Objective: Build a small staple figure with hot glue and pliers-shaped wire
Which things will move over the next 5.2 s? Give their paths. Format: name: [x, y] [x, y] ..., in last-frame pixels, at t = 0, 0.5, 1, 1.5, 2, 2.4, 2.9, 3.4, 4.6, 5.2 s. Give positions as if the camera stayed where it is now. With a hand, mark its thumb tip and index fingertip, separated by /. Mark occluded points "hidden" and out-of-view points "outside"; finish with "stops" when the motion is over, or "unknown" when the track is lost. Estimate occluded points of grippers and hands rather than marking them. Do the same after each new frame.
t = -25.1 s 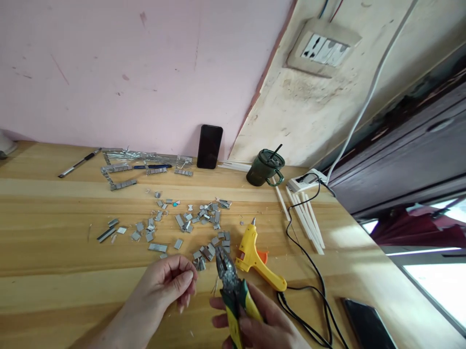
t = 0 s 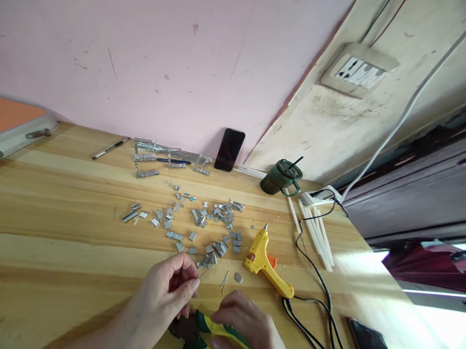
short metal wire piece: [202, 273] [207, 287] [207, 288] [208, 290] [212, 287] [209, 290] [210, 292] [208, 298] [213, 293] [209, 312]
left hand: [203, 278]/[194, 287] [203, 293]/[206, 304] [207, 293]/[205, 300] [209, 294]/[205, 305] [209, 295]/[203, 304] [204, 293]/[205, 304] [212, 295]/[202, 308] [196, 295]/[205, 307] [191, 299]/[206, 300] [205, 296]/[198, 312]
right hand: [208, 337]/[208, 325] [211, 289]/[211, 286] [208, 287]/[205, 290] [212, 287]/[207, 287] [210, 292]/[207, 294] [211, 291]/[209, 292] [216, 287]/[211, 292] [215, 282]/[210, 294] [208, 302]/[206, 295] [216, 314]/[212, 320]

